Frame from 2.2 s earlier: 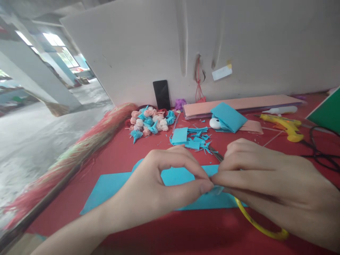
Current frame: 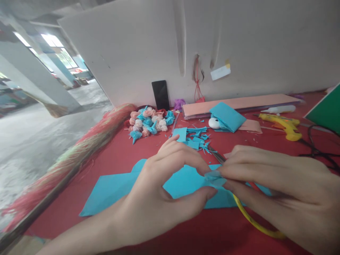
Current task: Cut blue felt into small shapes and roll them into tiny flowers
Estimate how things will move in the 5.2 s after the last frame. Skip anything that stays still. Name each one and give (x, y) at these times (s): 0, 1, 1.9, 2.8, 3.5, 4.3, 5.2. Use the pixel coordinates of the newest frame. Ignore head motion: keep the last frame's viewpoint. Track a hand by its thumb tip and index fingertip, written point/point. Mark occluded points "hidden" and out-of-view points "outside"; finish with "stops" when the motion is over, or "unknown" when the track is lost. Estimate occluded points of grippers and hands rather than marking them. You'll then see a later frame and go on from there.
small rolled blue felt flower: (215, 179) (210, 184) (213, 190) (216, 198) (214, 195) (213, 188) (212, 186)
left hand: (209, 190)/(211, 180) (205, 187)/(213, 187) (206, 191)/(211, 193) (206, 191)/(212, 200) (209, 194)/(214, 194) (204, 187)/(217, 189) (202, 185)/(215, 190)
right hand: (229, 171)/(220, 183) (221, 180)/(224, 203) (215, 185)/(212, 186) (212, 184)/(209, 189) (220, 187)/(220, 198) (222, 186)/(221, 192) (219, 186)/(215, 196)

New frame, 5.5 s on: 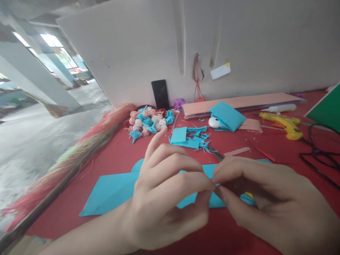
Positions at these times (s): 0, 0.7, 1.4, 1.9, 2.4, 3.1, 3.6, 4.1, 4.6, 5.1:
small rolled blue felt flower: (216, 185) (214, 186) (216, 191) (215, 189) (220, 201) (219, 199) (218, 208) (225, 224) (238, 222) (225, 194)
left hand: (201, 184)/(215, 194) (198, 180)/(210, 191) (195, 182)/(211, 198) (209, 191)/(217, 174) (213, 194)/(222, 197) (216, 200)/(223, 198) (206, 197)/(226, 206) unknown
right hand: (221, 187)/(216, 197) (225, 186)/(220, 194) (224, 193)/(219, 199) (211, 190)/(218, 195) (227, 197)/(234, 209) (225, 187)/(237, 210) (226, 194)/(221, 208) unknown

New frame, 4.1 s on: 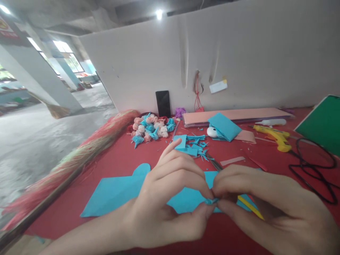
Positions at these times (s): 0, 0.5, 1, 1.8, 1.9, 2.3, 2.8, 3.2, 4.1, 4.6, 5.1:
small rolled blue felt flower: (212, 202) (219, 199) (214, 185) (203, 179) (201, 173) (196, 172) (190, 174) (191, 174) (190, 179) (190, 176) (193, 175)
left hand: (206, 200)/(214, 203) (211, 195)/(223, 207) (209, 194)/(218, 188) (198, 178)/(206, 181) (193, 170)/(200, 169) (156, 166)/(160, 166) (153, 171)/(159, 172) (156, 172)/(160, 168) (156, 168)/(158, 169) (154, 167)/(156, 168) (158, 166)/(161, 169)
right hand: (217, 199)/(217, 205) (214, 194)/(218, 206) (215, 181)/(217, 189) (202, 174)/(204, 182) (201, 171)/(202, 178) (197, 171)/(197, 178) (193, 174)/(193, 179) (192, 173)/(194, 179) (192, 177)/(193, 183) (193, 174)/(194, 181) (195, 174)/(197, 179)

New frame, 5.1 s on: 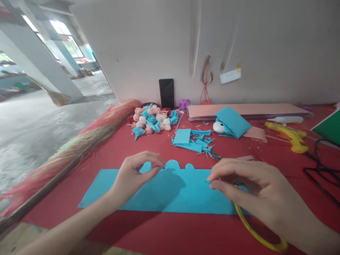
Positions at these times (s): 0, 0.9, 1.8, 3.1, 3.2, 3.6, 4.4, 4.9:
small rolled blue felt flower: (208, 182) (245, 175) (247, 170) (251, 169) (251, 173) (253, 179) (252, 178) (256, 182)
small blue felt petal: (161, 167) (246, 162) (248, 166) (254, 169) (256, 176) (263, 182) hidden hidden
left hand: (160, 165)/(163, 169) (235, 163)/(238, 160) (241, 171)/(259, 162) (243, 169)/(256, 170) (247, 174)/(260, 177) (269, 181)/(257, 183) (261, 179)/(256, 182) (276, 186)/(266, 187)
right hand: (209, 181)/(213, 189) (235, 173)/(240, 172) (235, 173)/(245, 173) (249, 173)/(252, 179) (248, 177)/(252, 185) (249, 190)/(258, 191) (249, 181)/(257, 186) (248, 192)/(260, 187)

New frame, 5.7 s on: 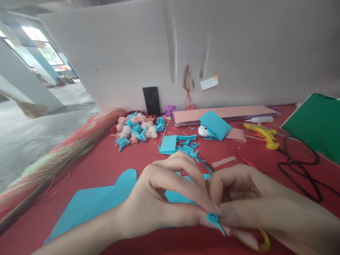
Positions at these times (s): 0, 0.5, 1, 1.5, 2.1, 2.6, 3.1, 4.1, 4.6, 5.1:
small rolled blue felt flower: (213, 219) (206, 208) (206, 202) (201, 195) (206, 193) (202, 192) (203, 195) (204, 196) (207, 196) (203, 198)
left hand: (220, 223)/(216, 227) (220, 212)/(213, 214) (215, 204)/(214, 205) (208, 201)/(206, 202) (205, 200)/(210, 194) (192, 192)/(199, 202) (191, 178)/(199, 186) (201, 185)/(200, 202) (203, 193)/(200, 201) (202, 186)/(193, 198)
right hand: (202, 215)/(220, 222) (202, 216)/(214, 215) (199, 204)/(206, 211) (197, 212)/(197, 203) (208, 196)/(210, 206) (202, 194)/(208, 203) (201, 200)/(208, 209) (218, 188)/(206, 194) (222, 192)/(207, 193) (220, 197)/(208, 202)

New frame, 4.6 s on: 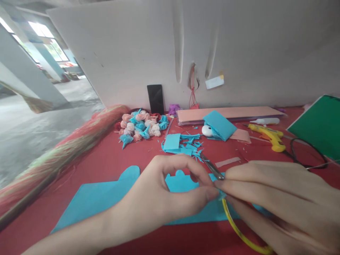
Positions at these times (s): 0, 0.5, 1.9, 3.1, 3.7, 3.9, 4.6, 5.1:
small rolled blue felt flower: (221, 194) (216, 196) (222, 187) (220, 195) (219, 196) (219, 195) (216, 206) (213, 215)
left hand: (218, 191)/(214, 198) (216, 184)/(206, 196) (215, 186)/(215, 196) (216, 185)/(216, 195) (218, 190)/(214, 201) (218, 190)/(214, 200) (204, 200)/(218, 212) (212, 221)/(216, 224)
right hand: (236, 191)/(221, 192) (234, 196)/(220, 201) (219, 187)/(221, 192) (216, 190)/(217, 197) (220, 192)/(219, 203) (215, 193)/(217, 207) (212, 207)/(215, 214) (210, 217)/(213, 220)

